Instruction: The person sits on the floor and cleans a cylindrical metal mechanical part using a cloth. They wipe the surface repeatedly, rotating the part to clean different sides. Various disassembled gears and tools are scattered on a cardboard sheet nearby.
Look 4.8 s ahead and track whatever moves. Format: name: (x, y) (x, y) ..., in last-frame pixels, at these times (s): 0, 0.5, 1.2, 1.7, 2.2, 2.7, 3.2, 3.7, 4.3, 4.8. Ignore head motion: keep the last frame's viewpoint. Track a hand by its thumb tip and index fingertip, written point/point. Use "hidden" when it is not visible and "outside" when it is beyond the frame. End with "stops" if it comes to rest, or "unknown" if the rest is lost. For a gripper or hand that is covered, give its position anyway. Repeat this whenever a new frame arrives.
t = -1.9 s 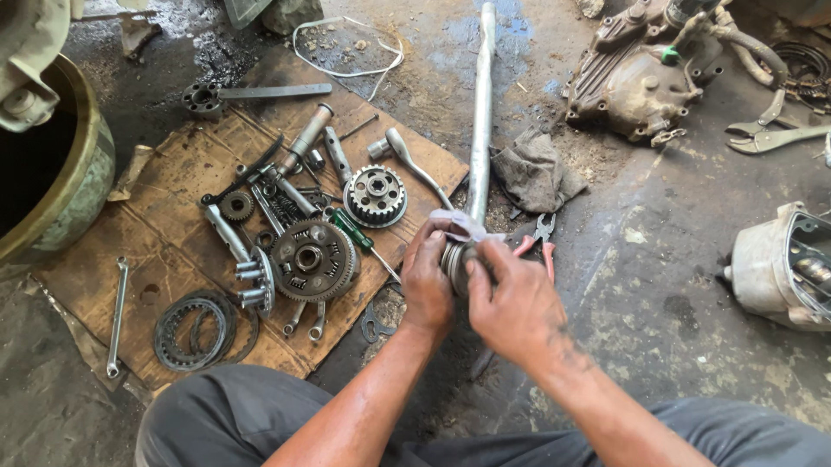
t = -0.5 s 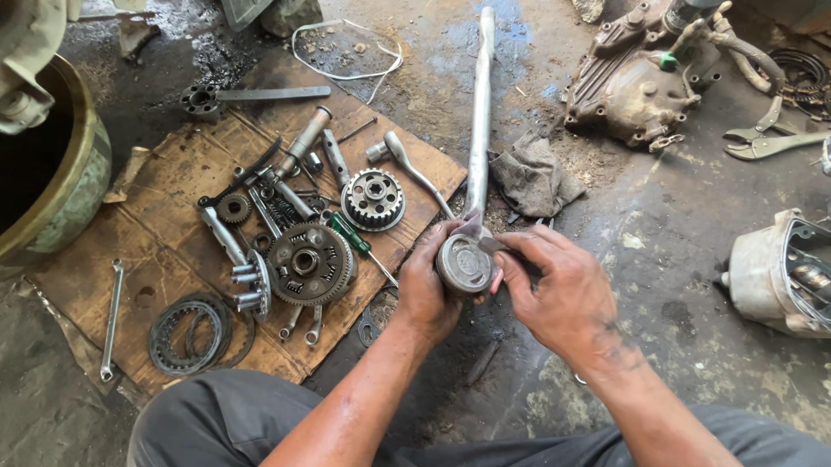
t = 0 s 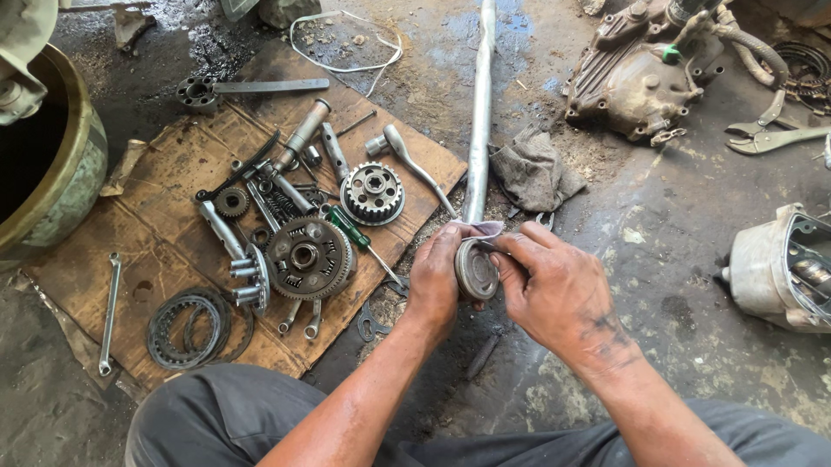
round metal piston: (475, 269) (485, 291) (470, 272) (470, 277) (465, 273) (456, 259) (474, 280) (468, 279) (472, 275) (460, 275)
light purple cloth: (482, 230) (454, 241) (480, 235) (488, 239) (481, 238) (469, 227) (499, 244) (492, 313) (465, 229) (457, 232)
flat metal scraper blade: (492, 249) (493, 252) (495, 255) (488, 255) (481, 256) (474, 256) (490, 267) (490, 262) (489, 256) (513, 273)
left hand: (451, 227)/(480, 238) (469, 250)/(491, 267) (439, 226)/(472, 250) (453, 241)/(473, 256) (448, 230)/(464, 247) (435, 223)/(460, 234) (472, 233)/(482, 253) (461, 238)/(482, 256) (446, 250)/(468, 222) (433, 232)/(470, 237)
right hand: (497, 257)/(501, 243) (500, 248)/(500, 240) (491, 260)/(494, 250) (493, 266)/(490, 250) (490, 271)/(488, 257) (479, 260)/(476, 237) (493, 271)/(490, 272) (507, 259)/(515, 245) (492, 261)/(493, 239) (475, 253)/(482, 240)

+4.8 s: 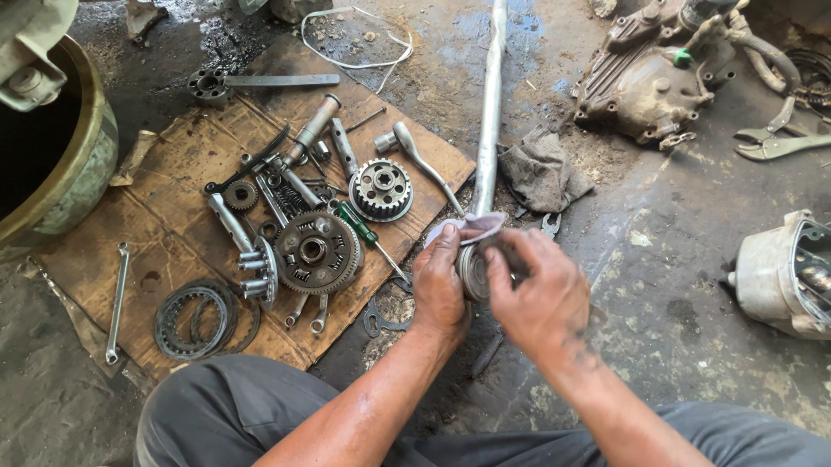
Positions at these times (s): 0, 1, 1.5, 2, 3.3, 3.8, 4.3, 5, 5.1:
round metal piston: (473, 271) (469, 272) (468, 272) (466, 272) (471, 261) (459, 251) (434, 237) (444, 243) (449, 247)
light purple cloth: (470, 228) (475, 228) (482, 227) (490, 226) (450, 222) (463, 210) (473, 228) (511, 245) (491, 250)
flat metal scraper blade: (534, 269) (597, 313) (595, 308) (590, 298) (505, 271) (503, 261) (502, 295) (471, 324) (471, 324)
left hand: (447, 228)/(483, 234) (449, 227)/(485, 229) (447, 228)/(486, 231) (424, 228)/(467, 234) (440, 218)/(465, 234) (417, 205)/(451, 218) (386, 182)/(441, 201) (405, 185)/(447, 210) (416, 191)/(457, 207)
right hand: (490, 249)/(497, 237) (482, 252)/(486, 237) (477, 261)/(479, 250) (474, 258)/(469, 249) (484, 272)/(494, 261) (482, 266)/(491, 253) (482, 362)/(474, 352) (551, 230)/(533, 235) (488, 270)/(494, 249)

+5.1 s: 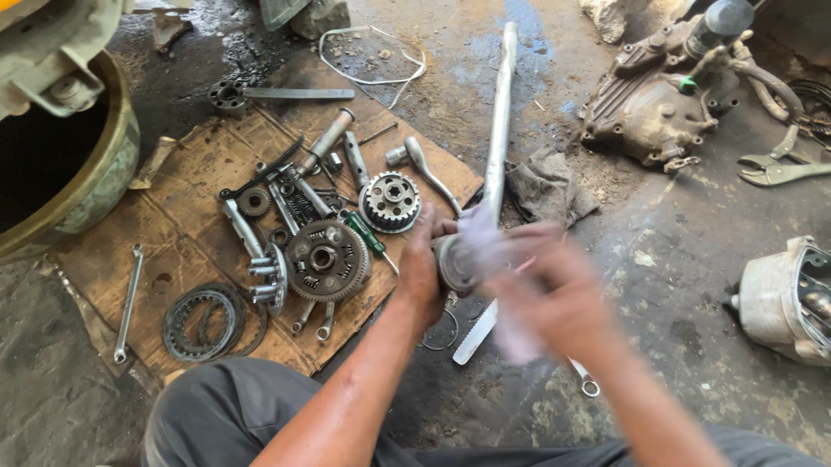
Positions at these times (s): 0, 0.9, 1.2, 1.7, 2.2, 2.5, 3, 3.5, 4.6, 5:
round metal piston: (454, 262) (485, 295) (472, 275) (482, 302) (472, 266) (475, 273) (471, 272) (475, 279) (485, 290) (474, 282)
light purple cloth: (496, 266) (488, 237) (530, 267) (566, 260) (495, 225) (487, 222) (489, 223) (488, 228) (496, 234) (485, 231)
small dark abrasive stick: hidden hidden hidden hidden (597, 275) (527, 272) (520, 280) (520, 286) hidden hidden
left hand: (424, 206)/(464, 224) (478, 247)/(490, 206) (455, 228)/(466, 200) (476, 257)/(494, 205) (452, 228)/(484, 236) (455, 238)/(478, 232) (457, 235)/(477, 226) (463, 246)/(480, 230) (464, 251)/(481, 223) (459, 243)/(478, 224)
right hand: (493, 285)/(500, 266) (502, 246)/(503, 241) (551, 244)/(528, 232) (572, 224)/(598, 225) (602, 252)/(611, 210) (498, 275)/(505, 251) (495, 274)/(502, 266) (497, 295)/(505, 287) (506, 272)/(510, 268) (509, 255)/(510, 255)

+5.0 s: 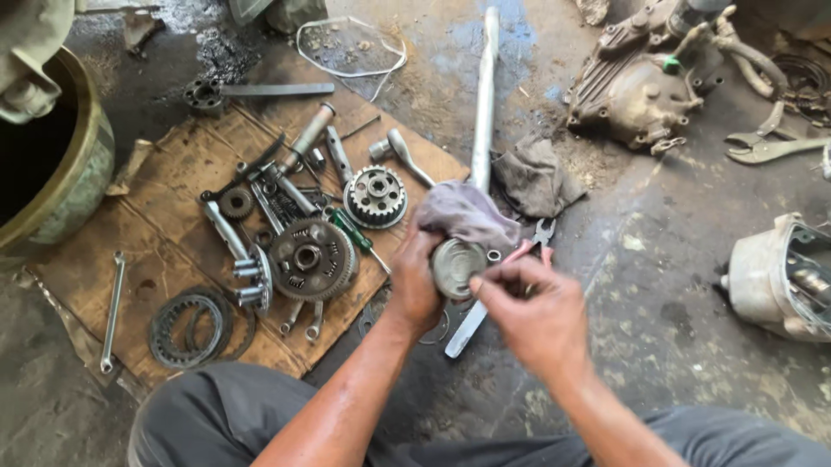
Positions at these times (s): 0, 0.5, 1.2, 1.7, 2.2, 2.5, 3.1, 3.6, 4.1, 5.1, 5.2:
round metal piston: (458, 269) (462, 268) (461, 274) (467, 278) (461, 270) (468, 264) (480, 302) (473, 299) (474, 299) (480, 287) (484, 299)
light purple cloth: (467, 215) (475, 216) (474, 222) (483, 226) (476, 221) (472, 209) (490, 239) (510, 235) (504, 229) (509, 218) (521, 222)
left hand: (441, 230)/(459, 209) (448, 228)/(467, 198) (446, 234)/(466, 208) (455, 245)/(476, 221) (447, 232)/(466, 205) (446, 239)/(465, 221) (467, 253)/(484, 240) (468, 255)/(488, 245) (468, 238)/(499, 231) (474, 244)/(502, 218) (474, 249)/(503, 225)
right hand: (491, 239)/(493, 239) (477, 274)/(488, 272) (473, 243)/(484, 232) (481, 246)/(490, 239) (469, 288)/(470, 284) (481, 248)/(486, 243) (481, 279)/(487, 267) (467, 271)/(475, 263) (475, 265)/(476, 258) (501, 263)/(503, 263) (494, 263)/(501, 263)

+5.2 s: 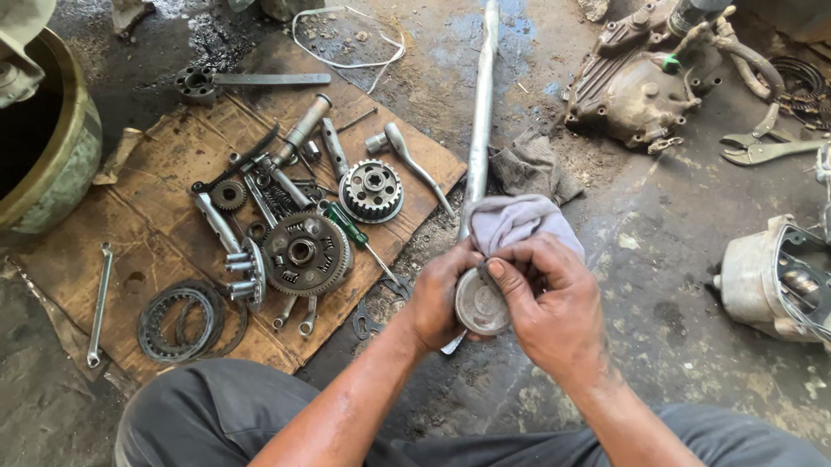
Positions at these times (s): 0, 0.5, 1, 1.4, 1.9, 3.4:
round metal piston: (483, 301) (409, 235) (412, 227) (475, 289) (444, 243) (473, 274)
light purple cloth: (522, 224) (442, 170) (402, 184) (491, 236) (449, 204) (459, 220)
flat metal scraper blade: (453, 344) (453, 344) (476, 285) (504, 286) (556, 287) (496, 272)
left hand: (474, 251)/(504, 227) (389, 201)/(437, 219) (384, 201)/(413, 204) (473, 232)/(502, 247) (409, 205)/(442, 207) (447, 225)/(469, 221)
right hand: (495, 265)/(501, 266) (517, 313)/(518, 315) (458, 321)/(450, 313) (516, 223)/(509, 227) (539, 256)/(534, 272) (499, 287)/(496, 266)

